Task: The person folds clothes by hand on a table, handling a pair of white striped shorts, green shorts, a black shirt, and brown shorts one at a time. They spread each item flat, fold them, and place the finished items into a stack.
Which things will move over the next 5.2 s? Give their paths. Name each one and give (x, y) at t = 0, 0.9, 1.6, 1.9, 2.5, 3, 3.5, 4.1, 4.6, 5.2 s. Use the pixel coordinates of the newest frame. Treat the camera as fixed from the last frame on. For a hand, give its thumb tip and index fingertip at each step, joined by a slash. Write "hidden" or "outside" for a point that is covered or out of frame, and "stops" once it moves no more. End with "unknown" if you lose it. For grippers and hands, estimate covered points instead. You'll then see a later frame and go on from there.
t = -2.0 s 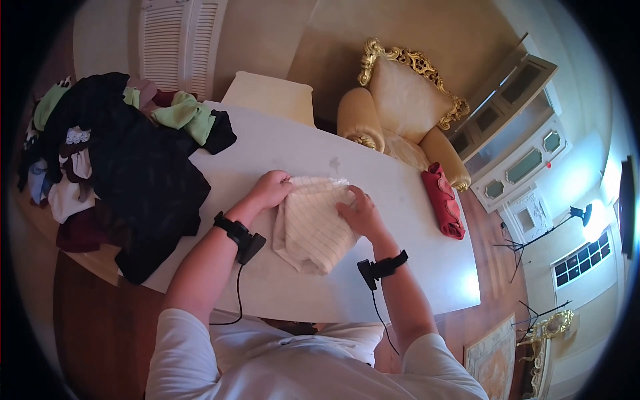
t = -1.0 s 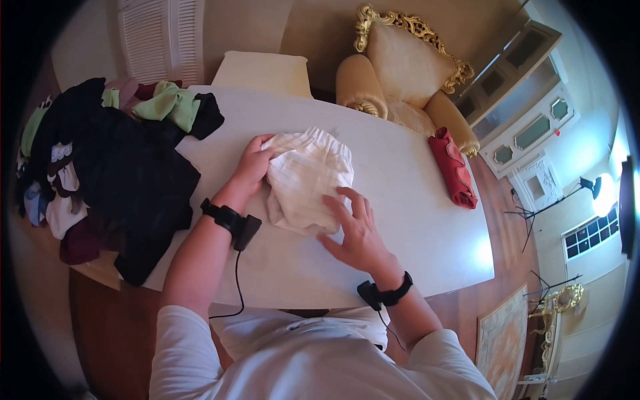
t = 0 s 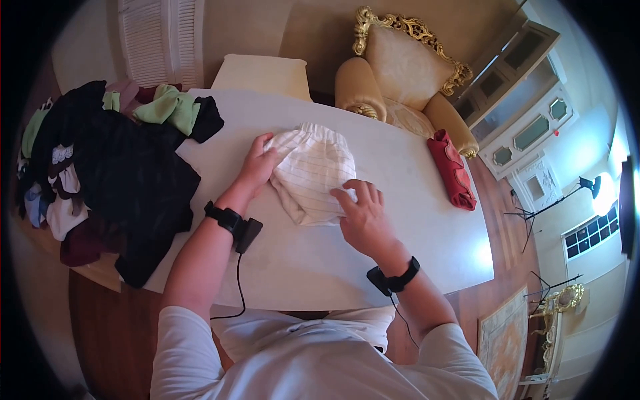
white striped shorts: (313, 174) (313, 171) (315, 170) (314, 170) (317, 169) (308, 170) (304, 171) (303, 177) stops
left hand: (274, 149)/(272, 136) (288, 158)/(272, 139) (294, 173)/(265, 144) (280, 163)/(266, 134) (297, 197)/(283, 177) (289, 217)/(281, 187) (295, 180)/(285, 168) (297, 199)/(288, 155) (281, 228)/(288, 160) (283, 230)/(287, 161)
right hand: (350, 212)/(336, 194) (313, 214)/(314, 198) (302, 220)/(305, 204) (302, 216)/(303, 199) (306, 255)/(300, 214) (315, 201)/(318, 169) (307, 202)/(310, 170) (306, 217)/(306, 176) (313, 233)/(309, 177) (308, 203)/(309, 166)

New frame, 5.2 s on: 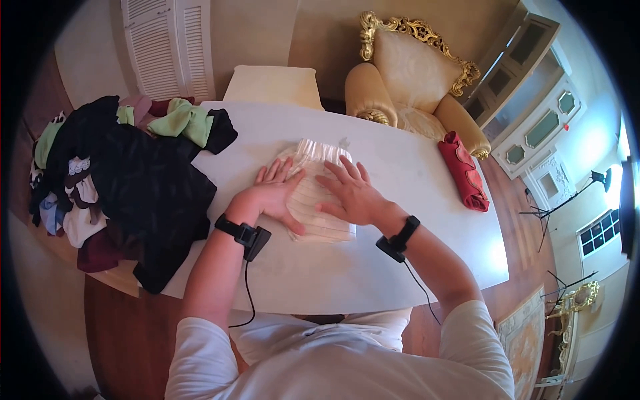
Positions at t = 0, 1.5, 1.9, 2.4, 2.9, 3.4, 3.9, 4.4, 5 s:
white striped shorts: (314, 190) (317, 183) (325, 182) (407, 205) (445, 231) (438, 214) (440, 208) hidden hidden
right hand: (320, 210)/(320, 174) (310, 217)/(312, 182) (322, 215)/(323, 182) (405, 236)/(408, 207) (440, 262)/(445, 235) (436, 242)/(441, 216) (416, 233)/(430, 209) unknown

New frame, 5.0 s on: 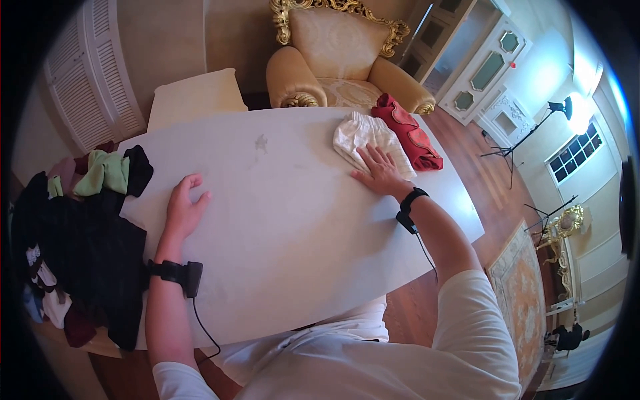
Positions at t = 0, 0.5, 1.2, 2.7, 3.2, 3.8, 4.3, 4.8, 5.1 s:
green shorts: (104, 172) (104, 172) (104, 172) (104, 172) (104, 172) (104, 172) (104, 172) (111, 167) (194, 147)
left hand: (205, 195)/(198, 178) (205, 195)/(198, 179) (205, 196)/(198, 179) (207, 198)/(198, 178) (210, 197)/(199, 177) (205, 187)/(198, 179) (123, 178)/(117, 152) (102, 172)/(99, 173) (163, 149)/(171, 144)

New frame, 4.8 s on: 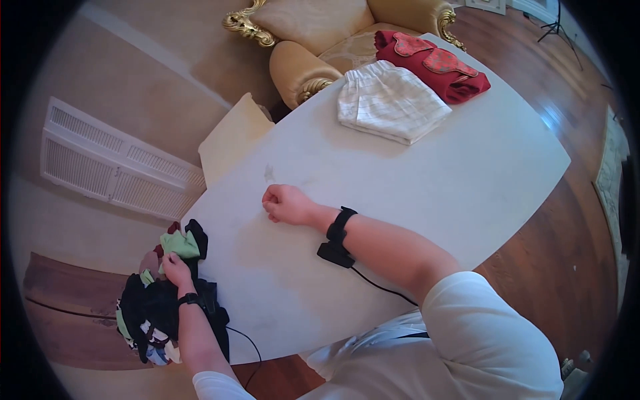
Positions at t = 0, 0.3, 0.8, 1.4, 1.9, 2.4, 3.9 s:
green shorts: (179, 245) (219, 207) (257, 200) (263, 201) (263, 199) (265, 203) (271, 218)
left hand: (172, 253)/(171, 254) (193, 227)/(198, 218) (235, 213)/(244, 204) (254, 217)/(252, 205) (261, 215)/(255, 210) (252, 204)/(249, 199) (237, 206)/(242, 194)
right hand: (266, 204)/(267, 207) (256, 203)/(263, 181) (252, 197)/(258, 182) (257, 210)/(264, 197) (254, 210)/(271, 204) (255, 194)/(268, 191) (279, 179)/(262, 161)

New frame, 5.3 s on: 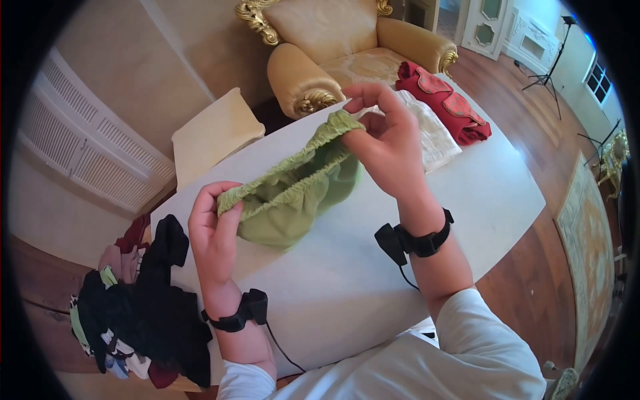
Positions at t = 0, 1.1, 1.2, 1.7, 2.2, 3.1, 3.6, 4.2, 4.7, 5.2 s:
green shorts: (295, 188) (303, 191) (309, 188) (307, 191) (305, 228) (305, 236) (305, 234) (306, 233) (320, 238) (320, 238)
left hand: (236, 201)/(237, 188) (263, 214)/(259, 211) (276, 227)/(268, 216) (272, 245)/(264, 222) (249, 216)/(239, 205) (247, 201)/(244, 195) (251, 205)/(243, 185) (245, 199)/(243, 184) (261, 205)/(257, 193) (282, 241)/(260, 203)
right hand: (347, 129)/(348, 96) (354, 124)/(353, 93) (358, 123)/(357, 97) (336, 114)/(326, 105) (335, 132)/(332, 126) (328, 181)/(329, 154) (331, 181)/(326, 170) (324, 176)/(329, 170) (335, 182)/(346, 171) (335, 178)/(333, 167)

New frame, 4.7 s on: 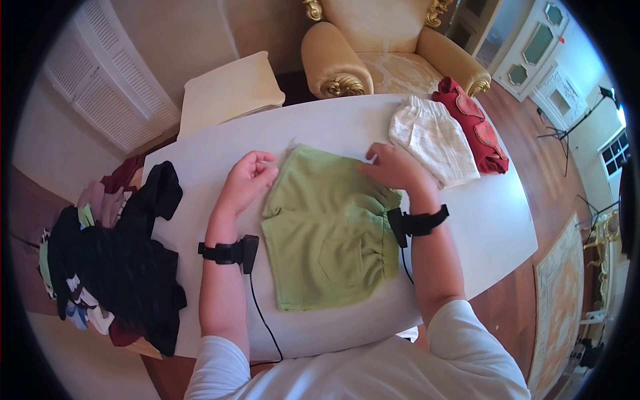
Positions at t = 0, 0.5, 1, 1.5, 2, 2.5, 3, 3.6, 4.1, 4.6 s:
left hand: (276, 174)/(274, 161) (289, 218)/(274, 171) (283, 225)/(276, 168) (290, 198)/(270, 163) (282, 187)/(278, 168) (295, 187)/(285, 157) (285, 177)/(284, 149) (284, 174)/(284, 143) (287, 176)/(282, 150) (298, 182)/(296, 142)
right hand: (360, 171)/(371, 163) (361, 167)/(360, 156) (354, 172)/(353, 159) (353, 170)/(351, 157) (350, 169)/(347, 159) (347, 173)/(337, 164) (344, 176)/(341, 161) (344, 170)/(337, 151) (348, 172)/(349, 152) (331, 176)/(329, 135)

